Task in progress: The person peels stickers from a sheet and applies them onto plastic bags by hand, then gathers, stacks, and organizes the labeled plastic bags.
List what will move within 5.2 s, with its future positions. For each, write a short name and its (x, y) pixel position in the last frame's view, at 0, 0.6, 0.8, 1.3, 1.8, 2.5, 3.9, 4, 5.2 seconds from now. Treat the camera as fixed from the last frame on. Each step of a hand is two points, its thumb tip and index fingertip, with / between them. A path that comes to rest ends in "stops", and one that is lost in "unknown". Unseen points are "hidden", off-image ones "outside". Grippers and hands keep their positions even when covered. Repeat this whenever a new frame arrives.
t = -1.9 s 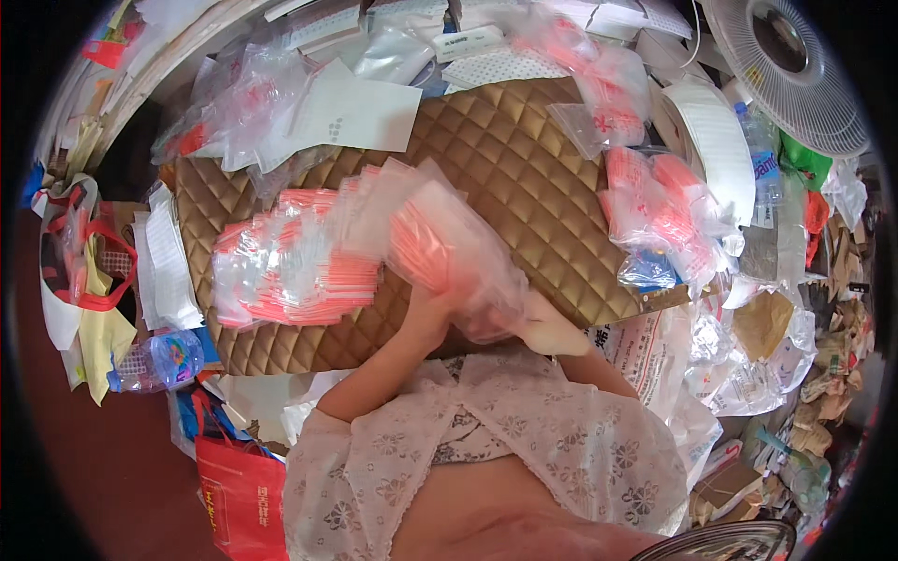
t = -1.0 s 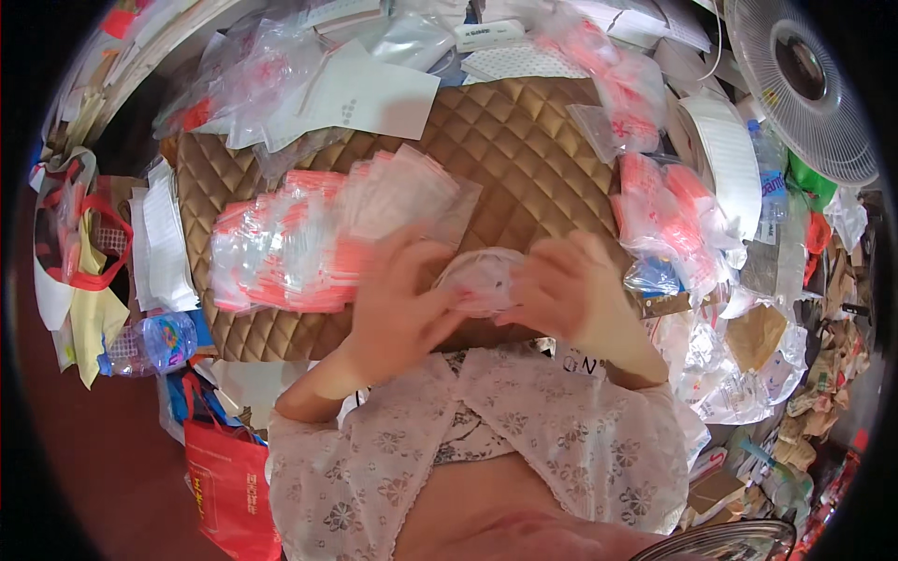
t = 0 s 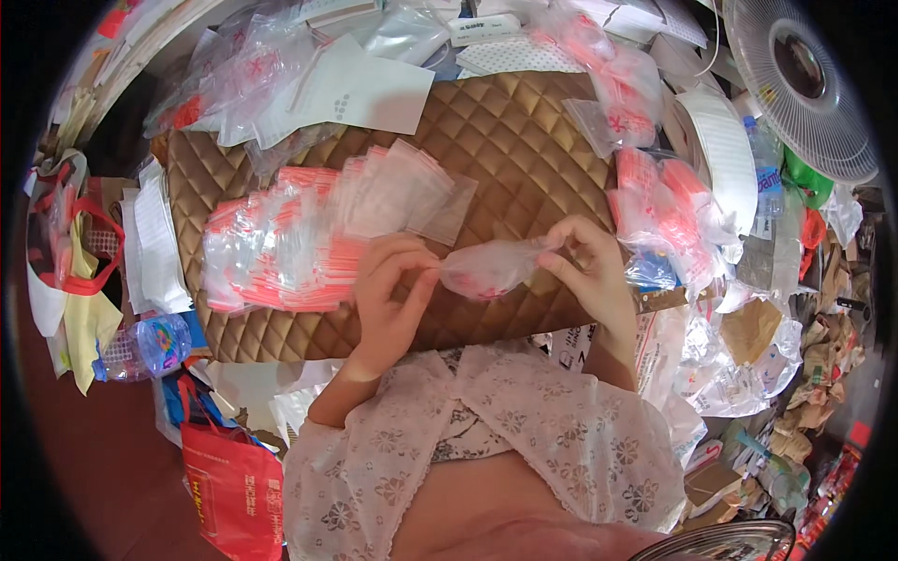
clear plastic packaging bag with red print: (490, 268) (492, 272) (493, 274) (490, 280) (473, 285) (483, 293) hidden hidden hidden
left hand: (435, 272)/(431, 267) (440, 279)/(437, 278) (446, 284)/(442, 282) (438, 280)/(432, 276) (449, 274)/(448, 271) (490, 279)/(487, 283) (481, 295)/(480, 282) (467, 273)/(465, 261) (492, 213)/(523, 196)
right hand: (539, 263)/(549, 247) (545, 260)/(550, 255) (543, 262)/(550, 257) (529, 278)/(537, 271) (480, 276)/(488, 270) (493, 297)/(503, 290) (486, 269)/(484, 234) (489, 268)/(488, 234) (471, 239)/(485, 212)

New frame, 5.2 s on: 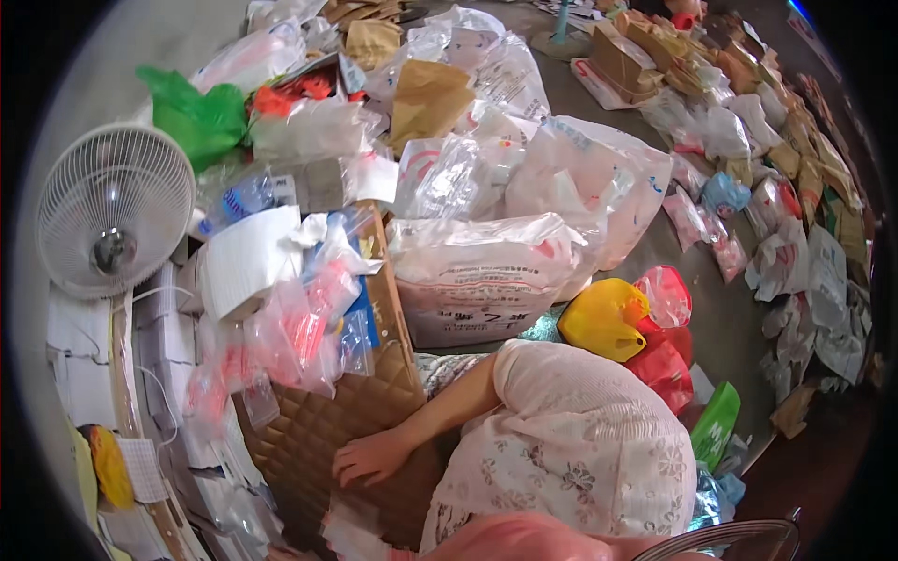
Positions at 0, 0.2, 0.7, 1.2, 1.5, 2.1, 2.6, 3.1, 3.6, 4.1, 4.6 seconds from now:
white sheet of round stickers: hidden hidden (356, 467) (386, 498) (417, 436) (452, 434) (429, 472) (426, 472) (419, 478) (436, 476) (446, 481)
left hand: (342, 497)/(323, 480) (308, 517)/(293, 493) (364, 513)/(337, 511) (390, 485)/(379, 479) (384, 439)/(364, 434) (405, 429)/(398, 421) (382, 490)/(382, 484) (379, 494)/(377, 491) (382, 487)/(380, 476) (393, 477)/(392, 469) (404, 493)/(405, 482)
right hand: (374, 490)/(350, 486) (356, 496)/(317, 497) (381, 471)/(364, 454) (413, 491)/(358, 476) (421, 448)/(402, 414) (440, 416)/(432, 402) (406, 462)/(402, 452) (402, 459)/(398, 448) (392, 464)/(387, 454) (414, 463)/(401, 449) (429, 470)/(417, 456)

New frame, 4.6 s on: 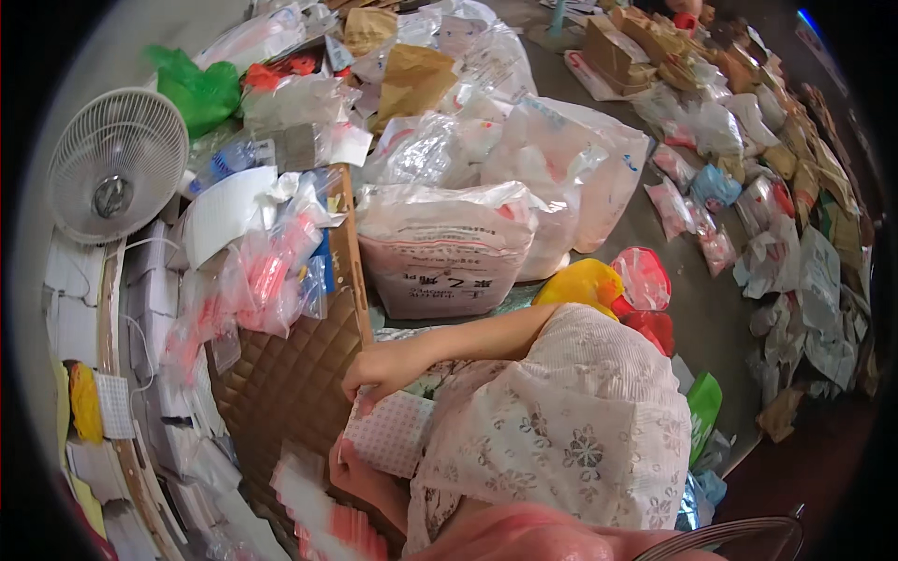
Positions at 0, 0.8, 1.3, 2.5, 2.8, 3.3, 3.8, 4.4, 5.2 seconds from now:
white sheet of round stickers: (387, 432) (363, 438) (361, 443) (379, 454) (378, 437) (355, 456) (367, 457) (375, 476) (375, 461)
left hand: (346, 440)/(349, 431) (327, 462)/(327, 454) (324, 465)/(326, 461) (346, 472)/(349, 451) (341, 455)/(342, 437) (335, 472)/(329, 463) (341, 471)/(342, 464) (342, 491)/(345, 478) (348, 475)/(345, 466)
right hand: (368, 415)/(360, 402) (340, 422)/(338, 418) (336, 427)/(335, 420) (372, 172)/(368, 178) (506, 101)/(464, 128) (325, 428)/(319, 426) (333, 440)/(324, 442) (340, 413)/(292, 375) (336, 444)/(326, 446)

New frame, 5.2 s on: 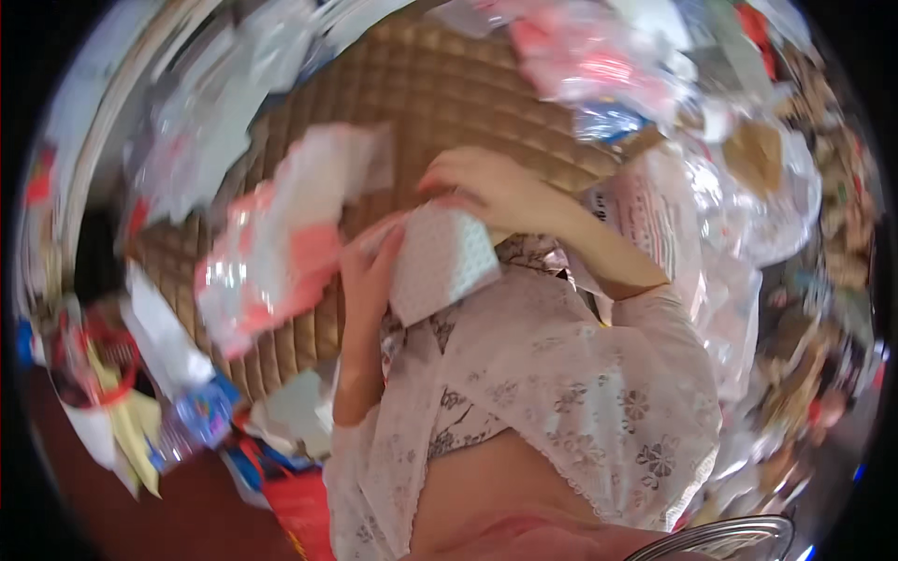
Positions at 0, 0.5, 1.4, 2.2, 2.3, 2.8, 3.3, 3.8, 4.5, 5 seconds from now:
white sheet of round stickers: (439, 261) (429, 264) (413, 233) (400, 228) (406, 230) (404, 228) (403, 251) (386, 255) (370, 226) (381, 229)
small clear zip bag: (370, 157) (370, 157) (402, 157) (460, 90) stops
small clear zip bag: hidden hidden hidden (380, 154) (382, 148) (396, 122) stops
small clear zip bag: hidden hidden hidden hidden (352, 169) (369, 147) stops
left hand: (397, 231)/(401, 219) (394, 235)/(405, 226) (382, 210)/(371, 188) (371, 207)/(357, 189) (376, 208)/(365, 191) (362, 202)/(376, 199) (347, 221)/(363, 218) (336, 202)/(349, 208) (339, 208)/(338, 189) (347, 208)/(347, 190)
right hand: (443, 206)/(430, 192) (438, 214)/(423, 207) (383, 125)/(367, 113) (364, 141)/(352, 125) (363, 159)/(353, 143) (379, 190)/(364, 188) (379, 219)/(364, 208) (353, 231)/(360, 219) (374, 211)/(381, 196) (451, 216)/(484, 204)

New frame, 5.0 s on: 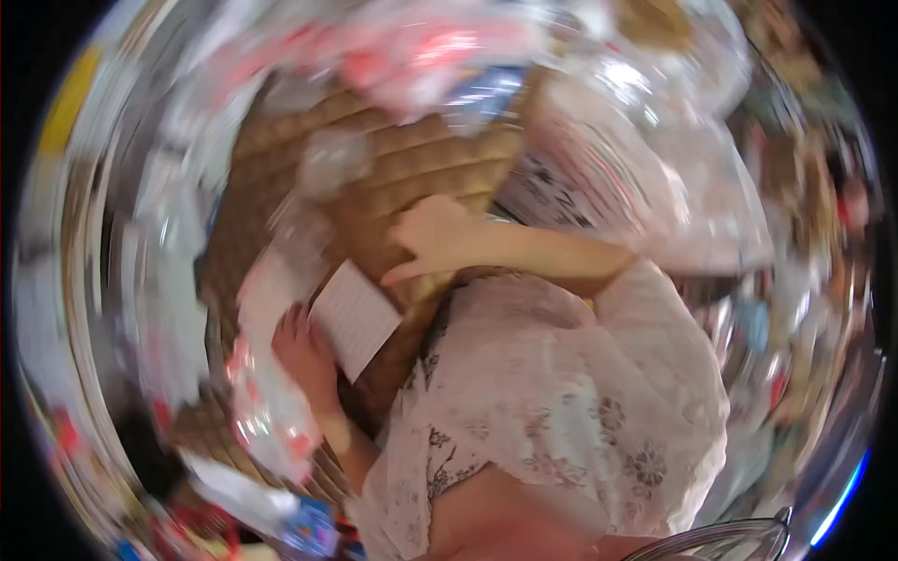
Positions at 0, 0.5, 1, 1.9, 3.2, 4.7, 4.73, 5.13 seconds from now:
white sheet of round stickers: (352, 320) (374, 310) (375, 307) (377, 315) (374, 293) (395, 319) (396, 314) (399, 311)
small clear zip bag: (295, 258) (312, 267) hidden hidden hidden hidden hidden hidden
small clear zip bag: hidden hidden (277, 297) (309, 260) hidden hidden hidden hidden
left hand: (313, 321)/(304, 305) (338, 312)/(320, 295) (344, 309)/(325, 293) (341, 313)/(331, 300) (339, 303)/(321, 288) (351, 309)/(348, 305) (351, 305)/(350, 300) (358, 283)/(361, 273)
right hand: (397, 279)/(420, 246) (294, 279)/(277, 281) (299, 278)/(275, 269) (297, 246)/(284, 236) (291, 245)/(272, 228) (384, 289)/(379, 275) (386, 285)/(382, 271) (394, 274)/(385, 262)

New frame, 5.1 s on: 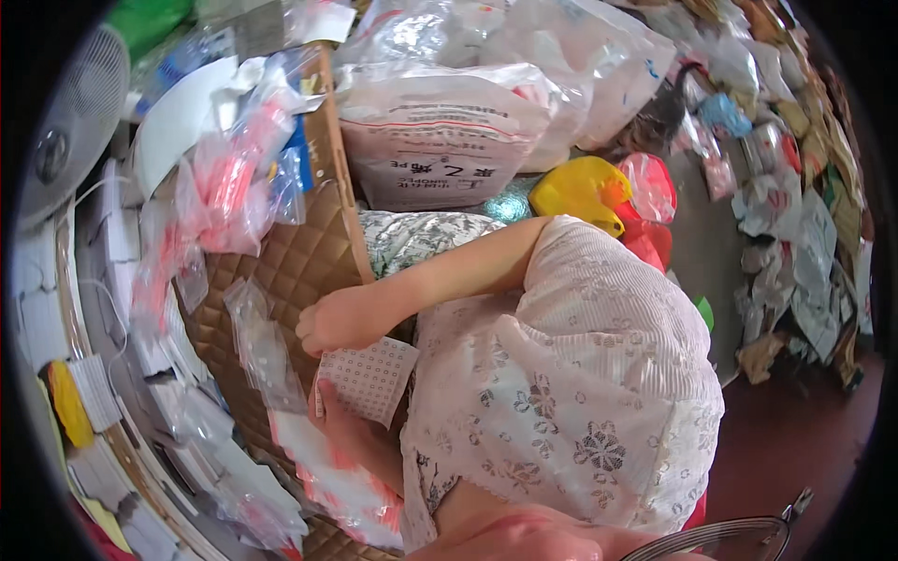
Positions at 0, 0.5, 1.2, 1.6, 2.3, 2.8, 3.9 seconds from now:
white sheet of round stickers: (365, 377) (363, 380) (378, 410) (354, 405) (346, 387) (347, 382) (341, 407)
small clear zip bag: hidden hidden hidden hidden (290, 410) (290, 382) hidden
left hand: (319, 380)/(322, 368) (318, 379)/(325, 368) (357, 430)/(355, 420) (335, 418)/(333, 415) (326, 396)/(313, 401) (328, 394)/(313, 398) (322, 424)/(327, 406)
right hand: (336, 356)/(325, 351) (341, 350)/(322, 347) (355, 396)/(337, 407) (292, 403)/(287, 401) (290, 395)/(270, 404) (296, 396)/(275, 401) (314, 406)/(308, 422)

